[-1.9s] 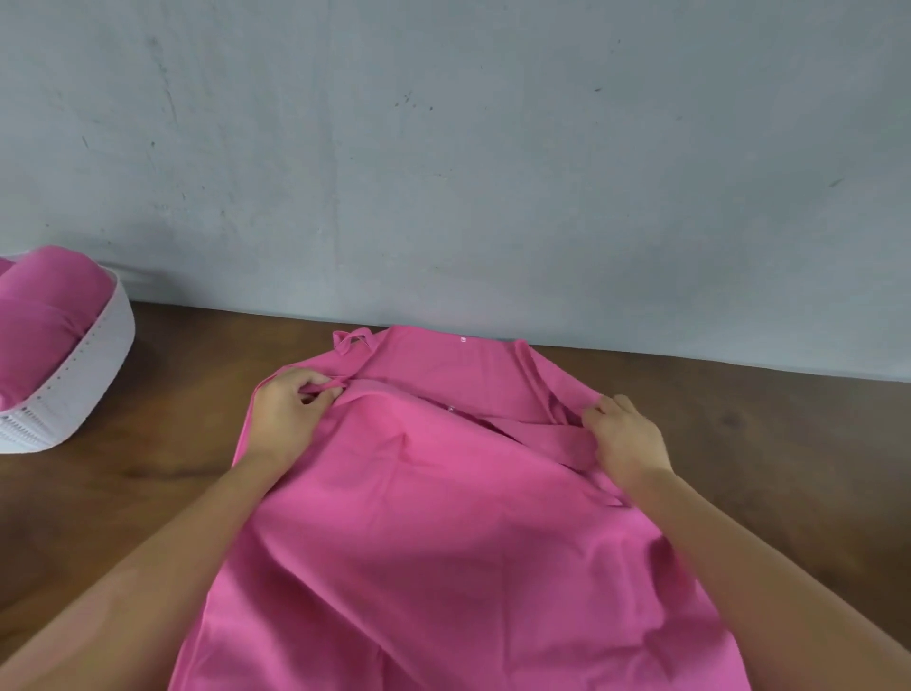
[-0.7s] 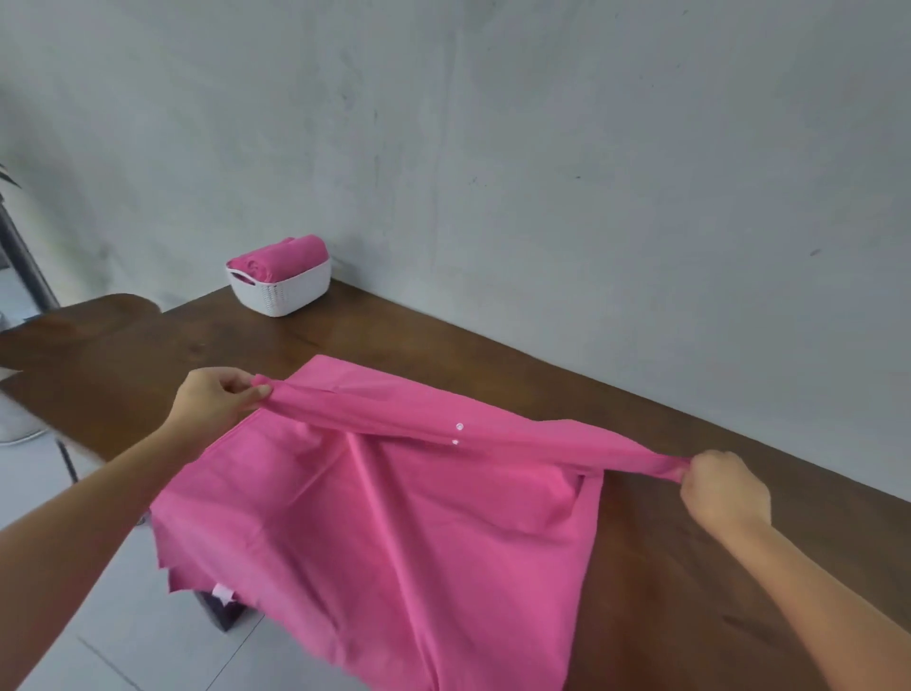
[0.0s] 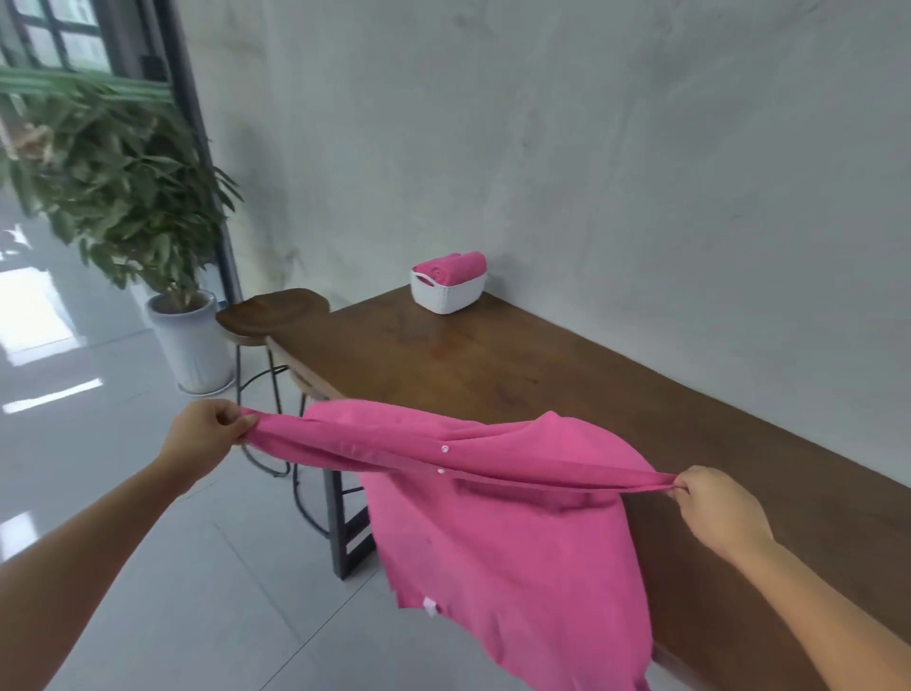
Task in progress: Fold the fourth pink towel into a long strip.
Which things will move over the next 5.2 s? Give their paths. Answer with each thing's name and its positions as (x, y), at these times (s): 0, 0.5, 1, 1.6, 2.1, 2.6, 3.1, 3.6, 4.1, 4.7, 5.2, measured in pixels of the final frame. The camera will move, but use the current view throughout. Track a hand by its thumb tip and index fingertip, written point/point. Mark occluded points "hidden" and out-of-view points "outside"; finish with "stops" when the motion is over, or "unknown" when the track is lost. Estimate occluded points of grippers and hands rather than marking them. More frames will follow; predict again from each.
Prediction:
pink towel: (505, 520) (276, 599) (260, 614) (278, 600) (298, 585) (380, 620) (515, 675) (606, 664) (595, 645) (593, 631) (628, 560)
left hand: (253, 422)/(243, 438) outside outside outside outside (108, 452)/(119, 447) (335, 444)/(341, 444) (462, 414)/(473, 413) (486, 429)/(494, 429) (527, 386)/(535, 384) (566, 347)/(571, 345)
right hand: (676, 490)/(675, 508) (544, 494)/(544, 511) (469, 521)/(472, 540) (492, 538)/(492, 565) (504, 554)/(494, 565) (659, 664)/(647, 678) outside outside outside outside (894, 502)/(886, 502)

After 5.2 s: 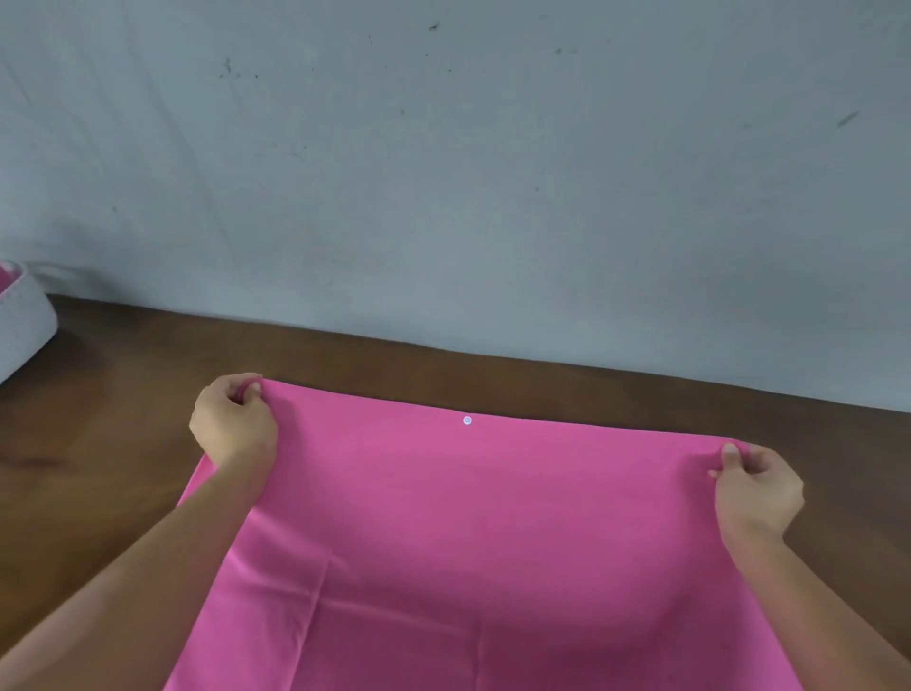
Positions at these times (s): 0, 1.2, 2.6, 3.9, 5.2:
pink towel: (477, 577) (476, 575) (476, 575) (420, 582) (404, 577)
left hand: (246, 390)/(256, 378) (351, 403)/(341, 378) (805, 631)/(821, 644) (497, 578)/(559, 562) (164, 538)/(192, 494)
right hand: (737, 449)/(727, 450) (660, 526)/(694, 503) outside outside outside

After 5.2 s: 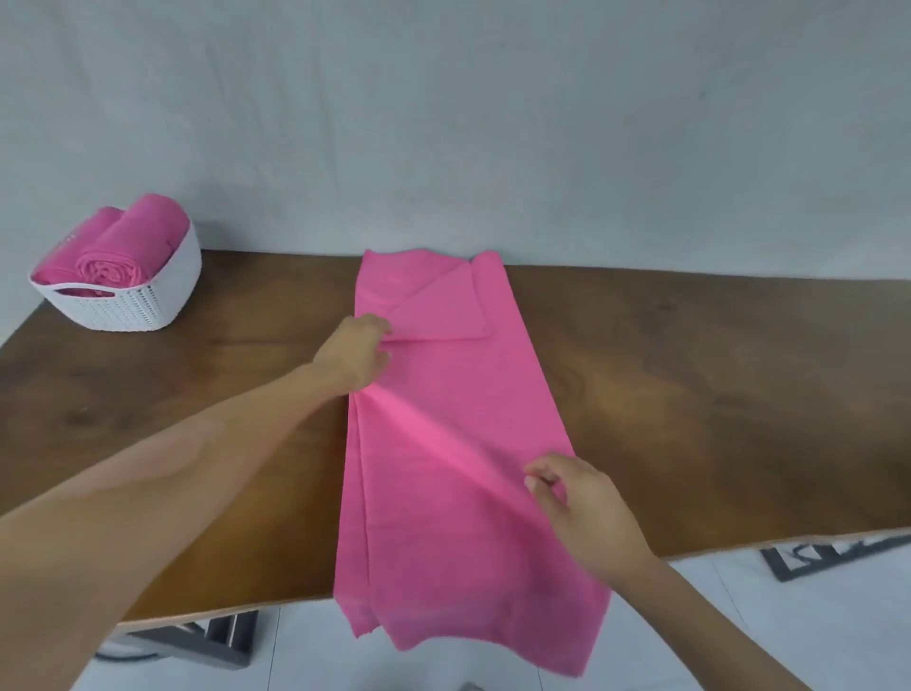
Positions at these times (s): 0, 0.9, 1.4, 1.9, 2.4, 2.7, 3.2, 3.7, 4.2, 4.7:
pink towel: (455, 449) (425, 455) (457, 438) (465, 425) (471, 421) (462, 413) (445, 402) (418, 415) (387, 444) (400, 435)
left hand: (380, 353)/(383, 334) (449, 316)/(458, 315) (441, 269)/(429, 281) (364, 267)/(356, 266) (377, 260)/(360, 257) (375, 249)/(361, 252) (380, 249)/(371, 247) (425, 255)/(414, 267) (472, 299)/(461, 311) (478, 333)/(462, 352)
right hand: (534, 481)/(524, 480) (573, 379)/(565, 366) (513, 286)/(498, 275) (477, 259)/(490, 262) (483, 264)/(491, 263) (506, 263)/(514, 262) (516, 267)/(532, 260) (581, 259)/(594, 270) (635, 314)/(597, 292) (660, 329)/(644, 317)

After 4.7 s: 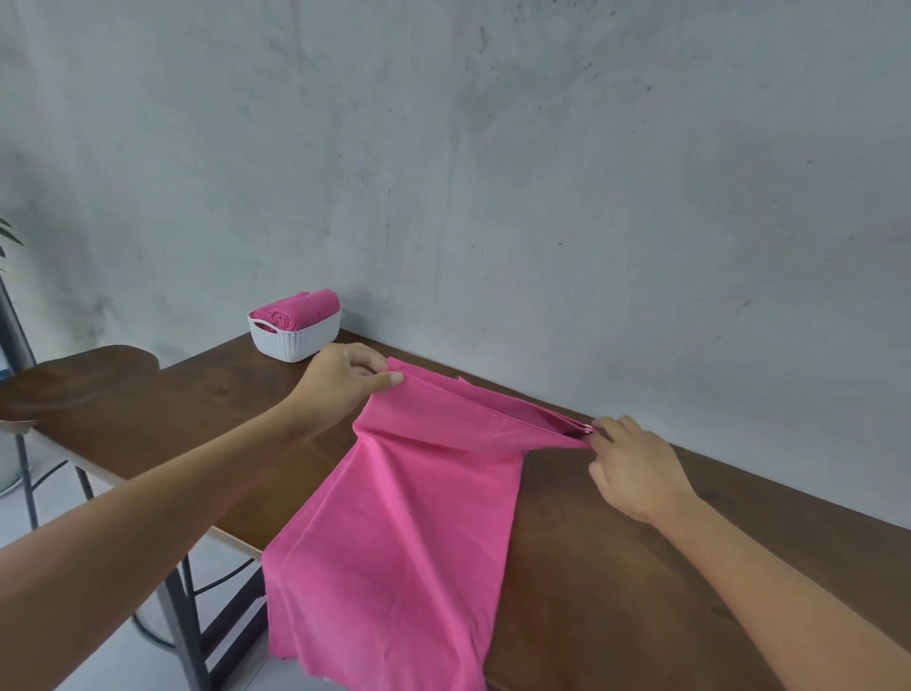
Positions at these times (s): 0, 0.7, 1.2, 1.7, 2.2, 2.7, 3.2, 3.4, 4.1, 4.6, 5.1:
pink towel: (413, 520) (338, 600) outside outside outside outside outside outside (449, 686) (470, 636) (471, 651)
left hand: (402, 378)/(389, 387) (66, 567)/(30, 594) outside outside outside outside outside outside (352, 490)/(346, 498) (409, 489)/(410, 496) (431, 454)/(432, 456)
right hand: (603, 461)/(599, 451) (398, 628)/(400, 624) outside (101, 651)/(112, 667) (102, 673)/(104, 688) (92, 629)/(124, 634) (211, 686)/(226, 639) outside (622, 628)/(607, 620) (613, 590)/(599, 576) (600, 517)/(589, 509)

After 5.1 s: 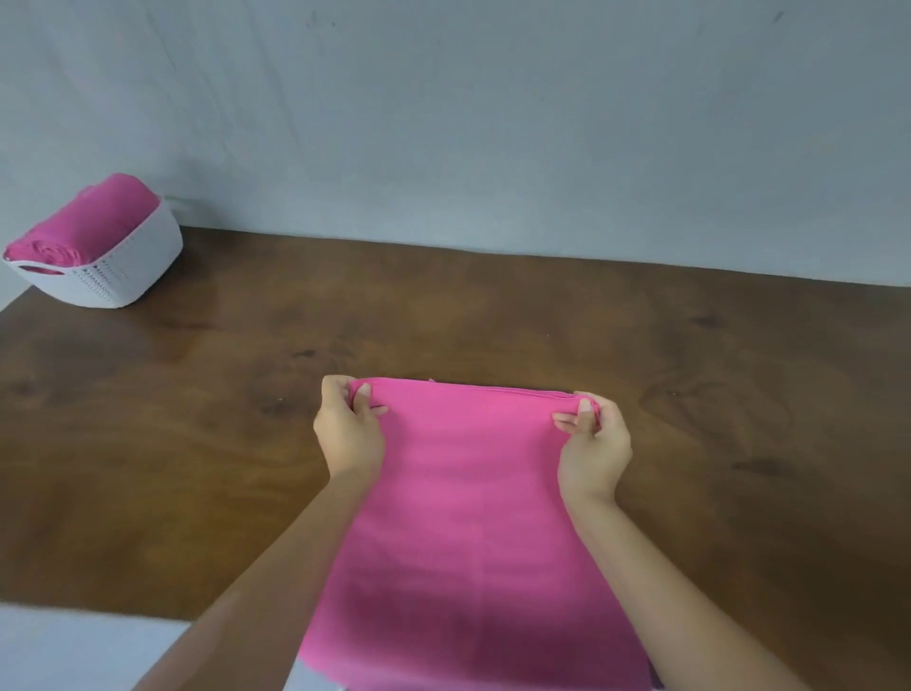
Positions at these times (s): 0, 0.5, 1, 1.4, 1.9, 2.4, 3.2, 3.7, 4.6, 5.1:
pink towel: (473, 549) (488, 432) (495, 396) (488, 448) (488, 448) (488, 448) (471, 469) (472, 476) (413, 460) (398, 473)
left hand: (356, 389)/(358, 393) (387, 276)/(388, 276) (404, 239)/(400, 232) (440, 246)/(436, 247) (515, 359)/(528, 356) (563, 370)/(597, 389) (567, 387)/(563, 378) (546, 369)/(561, 327) (364, 341)/(396, 289) (409, 539)/(434, 472)
right hand: (593, 406)/(577, 398) (568, 289)/(556, 287) (556, 252)/(556, 249) (536, 316)/(551, 299) (541, 450)/(563, 429) (592, 557)/(610, 562) (620, 685)/outside outside outside outside

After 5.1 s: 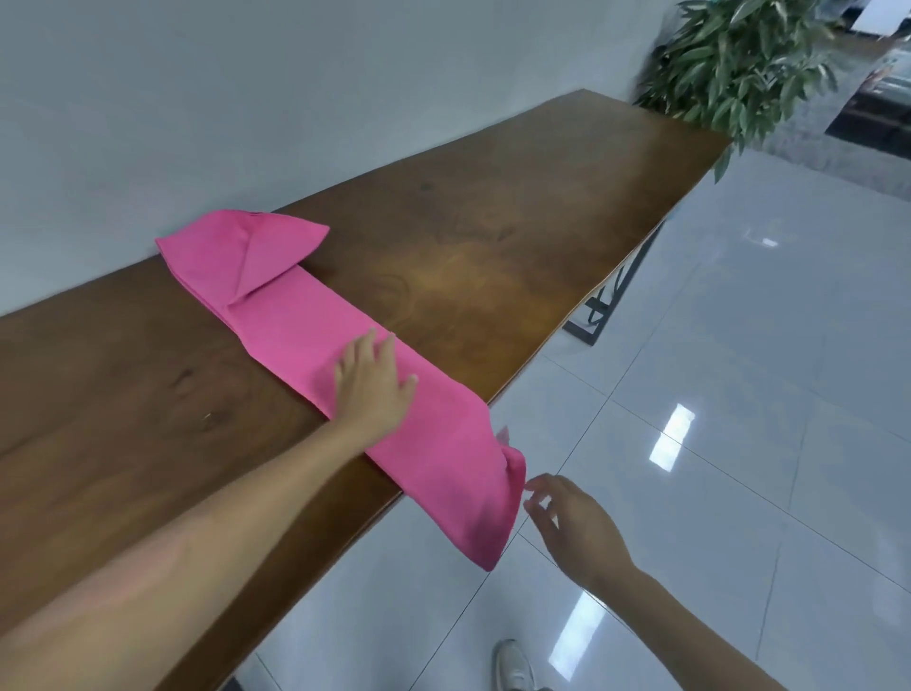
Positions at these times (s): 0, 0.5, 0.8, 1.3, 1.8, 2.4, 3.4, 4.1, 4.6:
pink towel: (356, 370) (356, 370) (356, 370) (345, 393) (350, 376) (350, 376) (300, 338) (302, 329) (301, 299)
left hand: (411, 374)/(386, 335) (434, 386)/(399, 355) (436, 386)/(401, 355) (433, 386)/(400, 355) (434, 386)/(399, 353) (329, 290)/(318, 272) (177, 232)/(178, 248) (182, 230)/(177, 243) (220, 190)/(247, 174)
right hand: (530, 498)/(523, 490) (495, 465)/(486, 453) (543, 505)/(527, 482) (509, 511)/(528, 521) (529, 397)/(522, 403) (453, 297)/(443, 296) (361, 260)/(349, 257) (377, 268)/(365, 264) (327, 182)/(300, 158)

